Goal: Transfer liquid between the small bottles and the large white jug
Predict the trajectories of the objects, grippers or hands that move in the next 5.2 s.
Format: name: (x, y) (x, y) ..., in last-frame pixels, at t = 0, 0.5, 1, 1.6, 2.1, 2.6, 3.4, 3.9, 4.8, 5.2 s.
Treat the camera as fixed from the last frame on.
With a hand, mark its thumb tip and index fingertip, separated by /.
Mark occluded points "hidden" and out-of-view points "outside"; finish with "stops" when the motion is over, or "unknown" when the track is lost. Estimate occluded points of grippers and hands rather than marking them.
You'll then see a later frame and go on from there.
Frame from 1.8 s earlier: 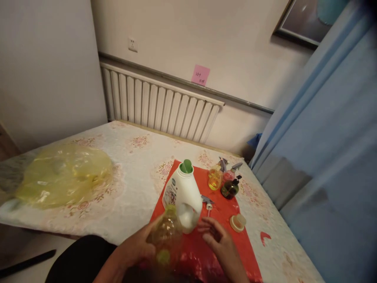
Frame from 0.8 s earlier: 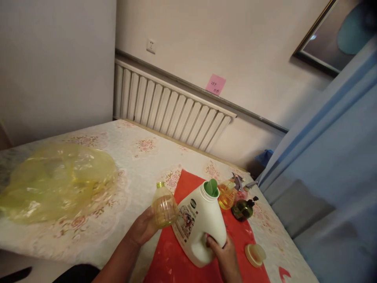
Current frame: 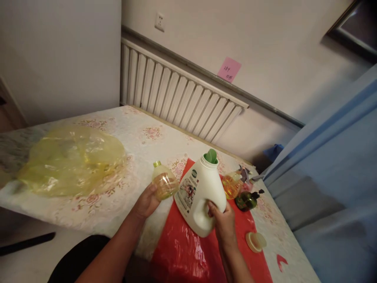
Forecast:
large white jug with green spout: (201, 195) (206, 176) (233, 184) (266, 236) (285, 260) (284, 264) (276, 253) (275, 249) (273, 245) (272, 243)
clear yellow-green small bottle: (164, 180) (162, 179) (176, 190) (193, 214) (194, 217) (194, 221) stops
left hand: (157, 183)/(167, 174) (155, 181)/(164, 173) (173, 196)/(177, 182) (193, 228)/(195, 200) (193, 232)/(197, 205) (190, 236)/(195, 205) stops
right hand: (208, 202)/(211, 204) (212, 185)/(215, 191) (246, 188)/(249, 197) (281, 222)/(279, 224) (296, 248)/(276, 220) (288, 247)/(266, 223) (272, 237)/(254, 216) (269, 233)/(251, 215) (266, 230)/(249, 212) (266, 230)/(247, 210)

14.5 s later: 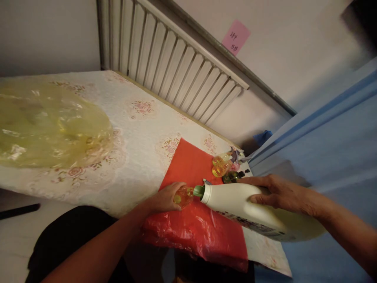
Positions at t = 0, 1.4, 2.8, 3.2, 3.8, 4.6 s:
large white jug with green spout: (256, 209) (256, 209) (255, 209) (249, 205) (243, 201) (201, 158)

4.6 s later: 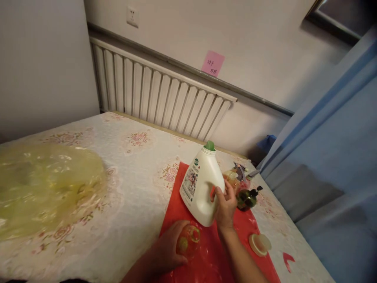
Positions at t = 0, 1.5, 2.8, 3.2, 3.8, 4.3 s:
clear yellow-green small bottle: (188, 241) (188, 240) (188, 241) (189, 241) outside outside
grey and white spray head with tube: hidden (230, 216) (234, 223) (256, 237) (295, 256) (345, 279)
left hand: (182, 264)/(190, 223) (184, 258)/(191, 222) (186, 259)/(192, 223) (188, 261)/(191, 223) outside/(221, 244) outside/(233, 271)
right hand: (218, 188)/(223, 180) (233, 217)/(234, 213) (235, 234)/(235, 232) (254, 247)/(250, 241) unknown

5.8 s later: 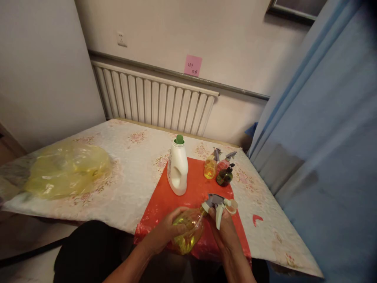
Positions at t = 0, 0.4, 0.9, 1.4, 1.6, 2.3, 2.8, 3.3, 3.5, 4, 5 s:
grey and white spray head with tube: (216, 202) (216, 203) (213, 203) (210, 197) (208, 194) (210, 194) (209, 194) (211, 199) (211, 199) (212, 200) (214, 200)
left hand: (189, 227)/(194, 211) (191, 229)/(194, 212) (196, 231)/(195, 211) (191, 225)/(192, 209) (190, 226)/(192, 210) (194, 231)/(194, 209) (191, 227)/(192, 210) (192, 230)/(192, 211) (192, 229)/(192, 211) (192, 229)/(192, 210) (198, 233)/(192, 209)

